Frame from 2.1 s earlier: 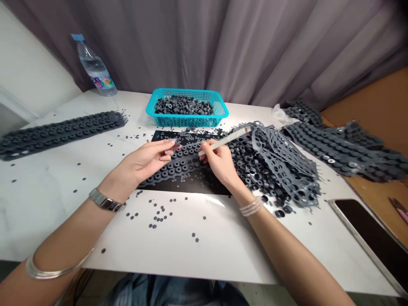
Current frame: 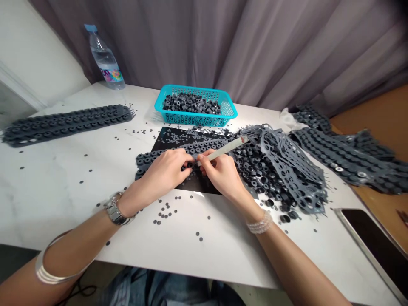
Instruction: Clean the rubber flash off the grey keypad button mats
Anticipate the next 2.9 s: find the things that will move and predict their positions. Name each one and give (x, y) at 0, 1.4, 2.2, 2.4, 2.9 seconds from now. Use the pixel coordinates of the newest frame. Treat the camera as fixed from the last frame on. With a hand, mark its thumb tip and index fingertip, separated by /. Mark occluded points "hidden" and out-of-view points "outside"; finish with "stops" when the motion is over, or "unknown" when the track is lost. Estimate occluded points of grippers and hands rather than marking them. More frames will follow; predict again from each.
white pen-shaped trimming tool: (222, 150) (237, 144) (219, 145) (215, 148) (238, 145)
left hand: (189, 166)/(194, 167) (174, 140)/(175, 138) (192, 164)/(195, 161) (192, 164)/(191, 166) (178, 140)/(177, 136)
right hand: (200, 155)/(200, 165) (211, 142)/(207, 153) (199, 150)/(198, 160) (197, 152)/(196, 162) (211, 142)/(206, 153)

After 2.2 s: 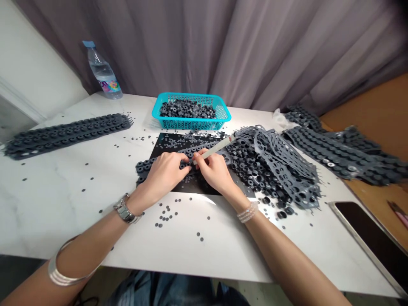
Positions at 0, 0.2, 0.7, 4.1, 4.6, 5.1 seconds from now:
white pen-shaped trimming tool: (215, 148) (211, 151) (232, 146) hidden hidden (306, 157)
left hand: (191, 167)/(193, 164) (190, 168)/(190, 169) (175, 145)/(174, 141) unknown
right hand: (196, 153)/(196, 163) (194, 155)/(194, 165) (207, 145)/(204, 156) unknown

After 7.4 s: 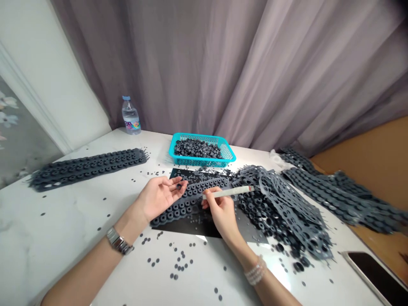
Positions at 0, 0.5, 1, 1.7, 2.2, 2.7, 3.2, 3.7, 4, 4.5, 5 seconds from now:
white pen-shaped trimming tool: (228, 192) (217, 192) (215, 192) (234, 191) (219, 193) (218, 194) (214, 193) (231, 190) (225, 191) (215, 192) (213, 193)
handful of small dark rubber rings: (178, 186) hidden hidden (178, 186) hidden hidden hidden (169, 192) (172, 189) hidden hidden
left hand: (175, 185)/(178, 181) (194, 202)/(197, 201) (189, 188)/(190, 189) (180, 179)/(181, 177) (189, 192)/(187, 194) (191, 210)/(192, 213) (185, 196)/(187, 194) (176, 179)/(175, 180) (170, 178)/(173, 180) (192, 209)/(194, 204) (189, 207)/(190, 206)
right hand: (207, 189)/(204, 198) (201, 194)/(199, 202) (200, 193)/(196, 202) (210, 185)/(208, 193) (199, 198)/(199, 210) (198, 200)/(198, 211) (197, 200)/(196, 210) (208, 189)/(205, 197) (202, 191)/(200, 199) (197, 196)/(195, 204) (195, 197)/(193, 206)

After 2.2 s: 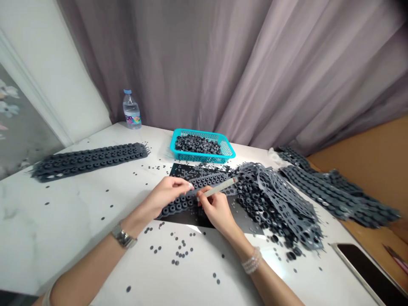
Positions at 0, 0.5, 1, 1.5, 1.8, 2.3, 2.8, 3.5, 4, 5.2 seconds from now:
white pen-shaped trimming tool: (219, 187) (217, 188) (214, 188) (230, 184) (225, 185) (215, 186) (213, 187) (225, 184) (228, 184) (208, 191)
left hand: (190, 185)/(188, 188) (191, 203)/(193, 205) (186, 189)/(188, 187) (177, 174)/(176, 174) (172, 172)/(174, 174) (192, 202)/(194, 197) (189, 200)/(190, 199) (180, 176)/(179, 175) (180, 177)/(182, 171) (182, 206)/(184, 211)
right hand: (199, 191)/(199, 203) (198, 194)/(198, 204) (197, 193)/(196, 203) (208, 183)/(205, 191) (203, 185)/(200, 193) (197, 190)/(195, 198) (196, 190)/(194, 199) (203, 183)/(199, 190) (207, 181)/(203, 188) (192, 198)/(188, 207)

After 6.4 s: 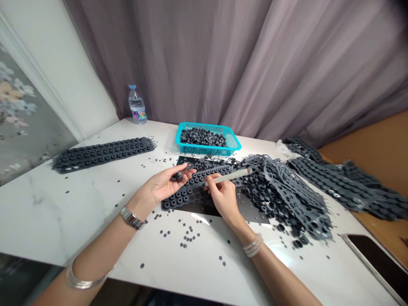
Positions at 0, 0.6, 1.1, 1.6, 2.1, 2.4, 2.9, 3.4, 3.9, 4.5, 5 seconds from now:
white pen-shaped trimming tool: (228, 177) (217, 178) (212, 179) (230, 175) (227, 175) (225, 177) (213, 182) (212, 183) (209, 185) (226, 179) (212, 181)
handful of small dark rubber rings: (178, 176) hidden hidden (170, 175) (172, 174) (173, 175) hidden hidden hidden (166, 172) (168, 175)
left hand: (185, 168)/(186, 165) (191, 179)/(190, 180) (189, 194)/(192, 196) (183, 167)/(182, 167) (182, 166)/(184, 163) (182, 167)/(184, 165) (187, 181)/(194, 182) (184, 198)/(185, 200) (182, 179)/(181, 178) (177, 162)/(181, 160) (181, 166)/(180, 170)
right hand: (208, 176)/(206, 185) (198, 182)/(197, 193) (197, 183)/(193, 192) (208, 174)/(204, 182) (206, 175)/(203, 183) (205, 176)/(202, 184) (195, 189)/(193, 198) (194, 189)/(191, 198) (193, 190)/(191, 199) (203, 180)/(200, 190) (192, 184)/(191, 194)

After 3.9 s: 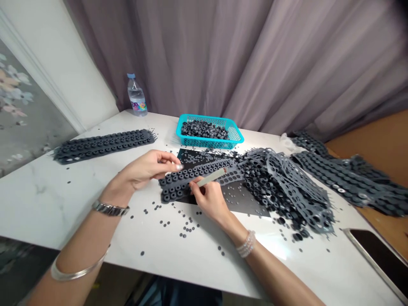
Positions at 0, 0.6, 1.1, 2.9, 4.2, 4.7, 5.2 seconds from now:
white pen-shaped trimming tool: (210, 178) (227, 172) (213, 174) (225, 171) (279, 166) hidden hidden
grey rubber button mat: (200, 178) (200, 178) (200, 178) (200, 178) (213, 169) (209, 171) (209, 172)
handful of small dark rubber rings: hidden (167, 164) (168, 167) (195, 111) hidden hidden hidden
left hand: (183, 171)/(181, 170) (178, 155)/(182, 152) (182, 158)/(180, 162) (187, 91)/(191, 97) (232, 156)/(228, 150) (186, 162)/(191, 164) (194, 180)/(198, 178)
right hand: (193, 182)/(191, 192) (204, 172)/(200, 182) (193, 177)/(191, 186) (203, 170)/(199, 180) (269, 151)/(259, 148) unknown

